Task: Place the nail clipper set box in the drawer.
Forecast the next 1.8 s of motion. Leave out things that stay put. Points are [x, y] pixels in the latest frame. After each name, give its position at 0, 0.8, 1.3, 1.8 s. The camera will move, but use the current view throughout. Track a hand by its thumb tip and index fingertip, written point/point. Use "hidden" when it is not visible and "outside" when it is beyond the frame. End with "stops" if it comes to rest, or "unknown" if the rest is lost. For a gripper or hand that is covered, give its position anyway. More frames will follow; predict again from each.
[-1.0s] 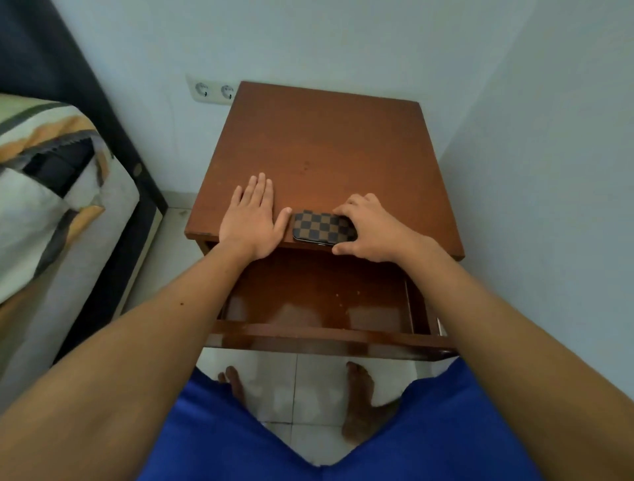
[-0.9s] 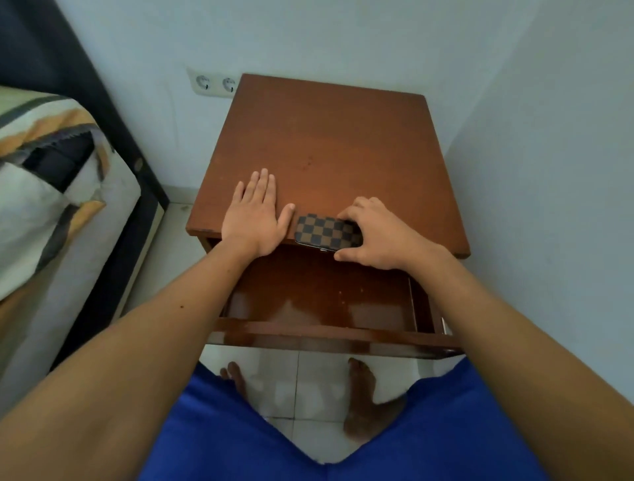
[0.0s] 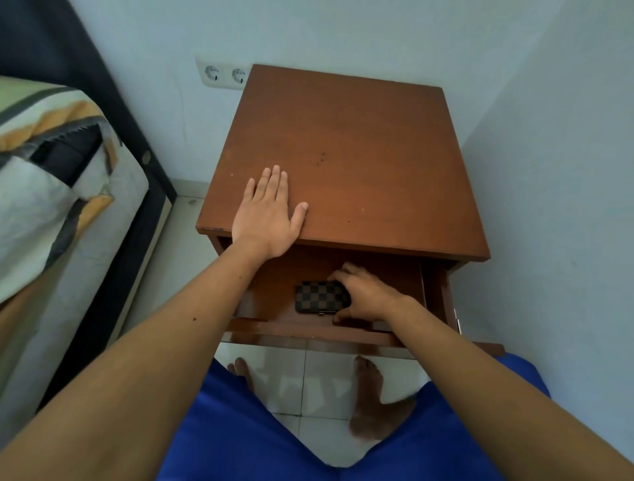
brown checkered nail clipper case: [323, 298] [326, 276] hidden hidden
brown wooden drawer: [329, 312] [336, 300] [333, 266] [335, 265]
right hand: [334, 320]/[330, 278] [334, 311]/[368, 230] [343, 264]/[364, 237] [352, 206]/[367, 190]

